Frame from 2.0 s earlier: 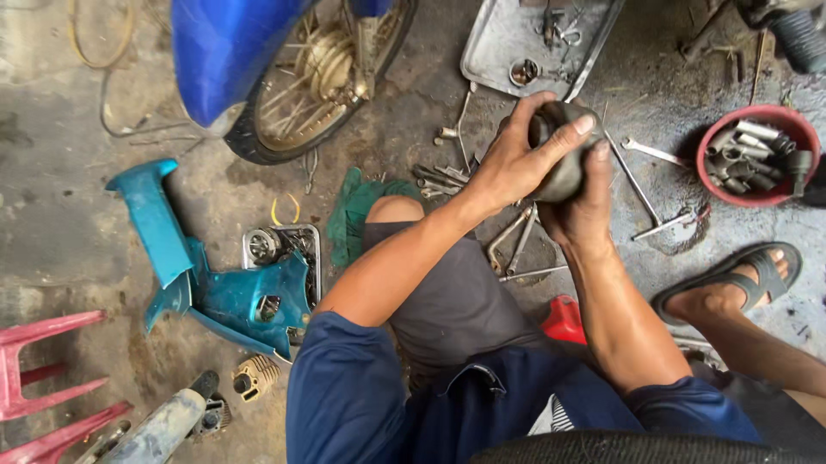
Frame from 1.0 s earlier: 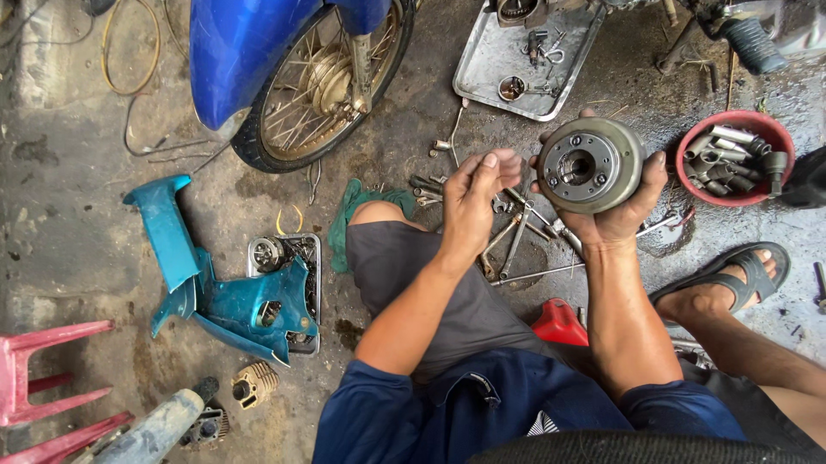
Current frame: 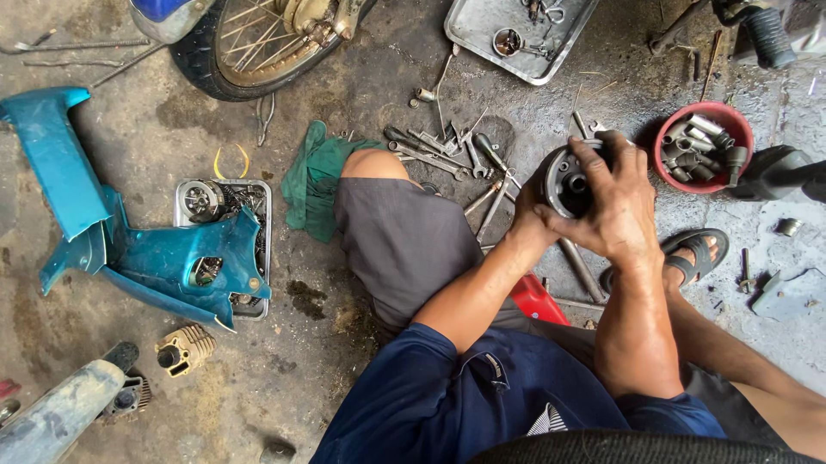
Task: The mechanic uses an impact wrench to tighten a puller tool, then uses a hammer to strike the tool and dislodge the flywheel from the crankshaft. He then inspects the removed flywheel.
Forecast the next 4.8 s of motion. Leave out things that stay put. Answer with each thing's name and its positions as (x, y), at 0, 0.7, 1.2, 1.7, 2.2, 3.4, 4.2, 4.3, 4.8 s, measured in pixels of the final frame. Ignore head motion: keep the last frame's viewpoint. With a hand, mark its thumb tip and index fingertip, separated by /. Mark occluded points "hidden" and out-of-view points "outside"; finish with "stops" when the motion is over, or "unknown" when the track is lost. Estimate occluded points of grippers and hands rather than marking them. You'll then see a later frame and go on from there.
round metal flywheel: (577, 180) (634, 161) (617, 159) (614, 158) (625, 156) (618, 158) (641, 164) (626, 161) (636, 158)
small metal roller: hidden (530, 188) (599, 164) (573, 154) (549, 144) (550, 159) (569, 154) stops
left hand: (550, 152)/(570, 152) (537, 163)/(557, 158) (597, 176)/(612, 159) (598, 156)/(606, 157) (561, 124)/(565, 126) (581, 166)/(600, 138) (572, 175)/(591, 140) (575, 172)/(589, 138) (618, 160)/(607, 130)
right hand: (547, 223)/(576, 143) (718, 161)/(641, 119) (694, 153)/(620, 117) (675, 158)/(615, 118) (688, 153)/(626, 114) (681, 166)/(628, 110) (705, 184)/(644, 109) (694, 172)/(630, 109) (695, 165)/(634, 113)

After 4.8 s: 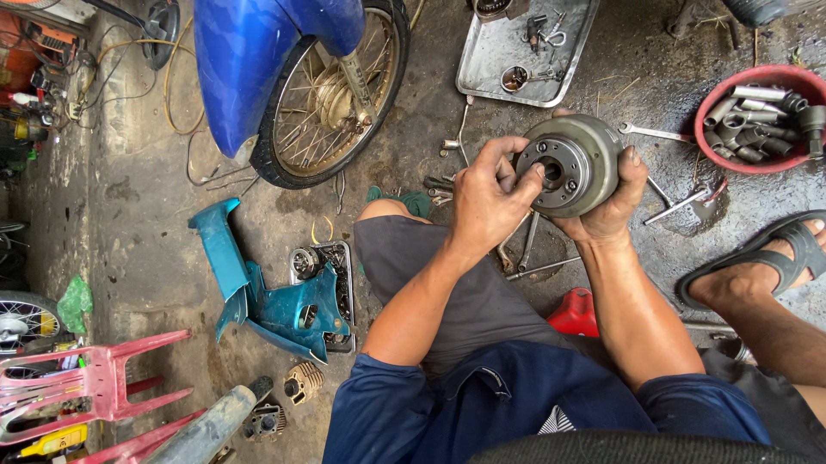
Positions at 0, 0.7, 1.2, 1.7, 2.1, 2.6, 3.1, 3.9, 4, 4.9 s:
round metal flywheel: (569, 165) (581, 163) (575, 172) (582, 176) (611, 191) (630, 205) (619, 167) (588, 163) (588, 159) (747, 122)
left hand: (536, 173)/(524, 150) (529, 181)/(534, 149) (535, 197)/(531, 161) (546, 220)/(539, 181) (587, 244)/(582, 204) (600, 260)/(610, 232) (614, 232)/(626, 198) (582, 208)/(588, 179) (572, 202)/(573, 170) (481, 148)/(493, 134)
right hand: (635, 157)/(573, 124) (648, 153)/(579, 122) (642, 181)/(573, 123) (664, 173)/(596, 123) (716, 175)/(641, 126) (738, 241)/(668, 193) (759, 240)/(680, 193) (756, 137)/(650, 101) (755, 139)/(649, 105) (793, 147)/(729, 82)

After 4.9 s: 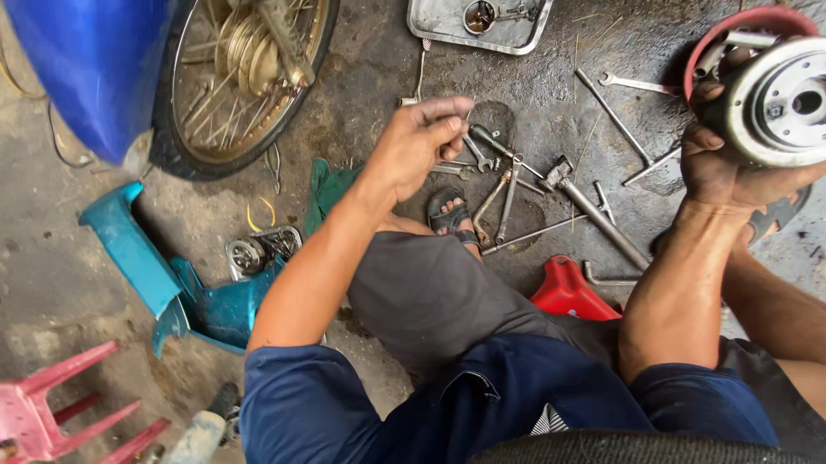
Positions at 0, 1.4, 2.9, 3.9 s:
round metal flywheel: (782, 103) (613, 135) (580, 130) (651, 235)
right hand: outside/(762, 50) (659, 134)/(624, 118) (643, 119)/(580, 87) (723, 203)/(660, 141)

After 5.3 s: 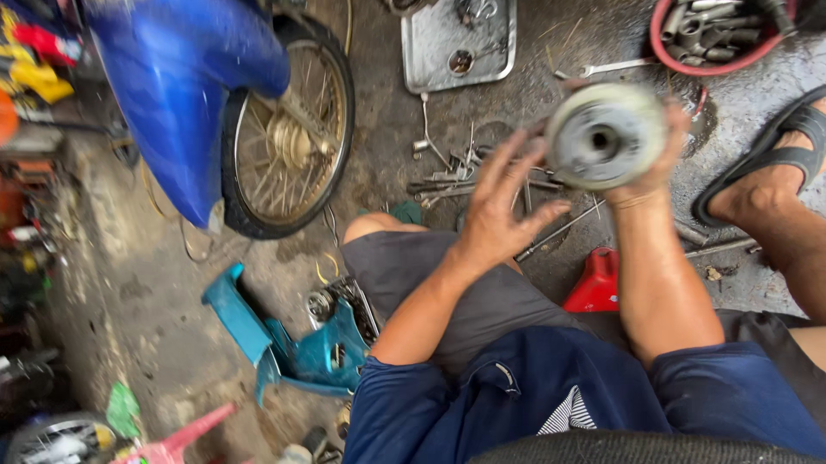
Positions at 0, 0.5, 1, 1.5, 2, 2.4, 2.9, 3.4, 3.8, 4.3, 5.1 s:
round metal flywheel: (605, 135) (665, 106) (583, 147) (584, 187) (609, 181) (603, 167) (571, 147) (514, 126) (513, 128) (515, 128) (514, 112)
left hand: (569, 216)/(545, 153) (594, 249)/(593, 220) (530, 194)/(530, 186) (565, 158)/(584, 165) (540, 164)/(569, 152) (525, 154)/(544, 152) (572, 147)/(552, 151) (523, 116)/(503, 128) (492, 129)/(523, 119) (499, 116)/(526, 121) (489, 72)/(494, 58)
right hand: (722, 116)/(625, 72) (730, 101)/(655, 59) (643, 130)/(562, 108) (567, 148)/(585, 179) (635, 158)/(600, 157) (641, 143)/(586, 138) (593, 118)/(564, 143) (531, 105)/(533, 118) (517, 134)/(536, 84) (503, 163)/(524, 90) (501, 140)/(525, 92)

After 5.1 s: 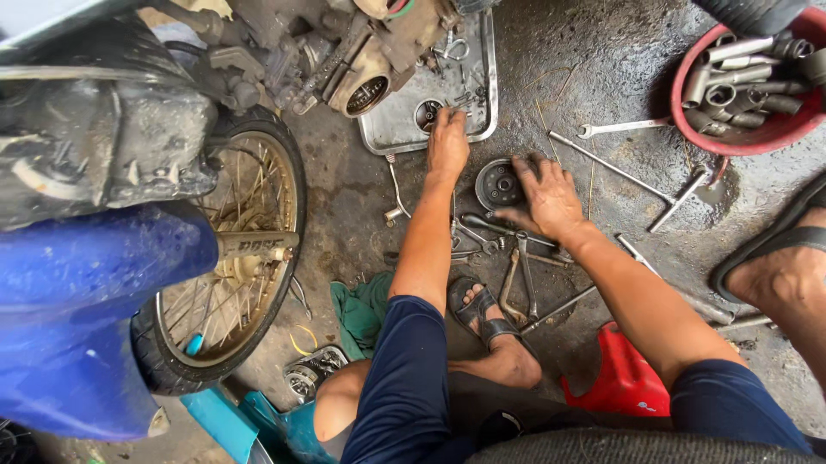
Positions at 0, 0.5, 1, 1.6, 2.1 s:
left hand: (464, 128)/(468, 110) (404, 273)/(399, 250) (400, 316)/(394, 295) (379, 330)/(360, 315) (370, 294)/(360, 287)
right hand: (491, 220)/(512, 156) (711, 187)/(731, 196) (602, 254)/(618, 245) (595, 286)/(586, 278) (560, 279)/(563, 272)

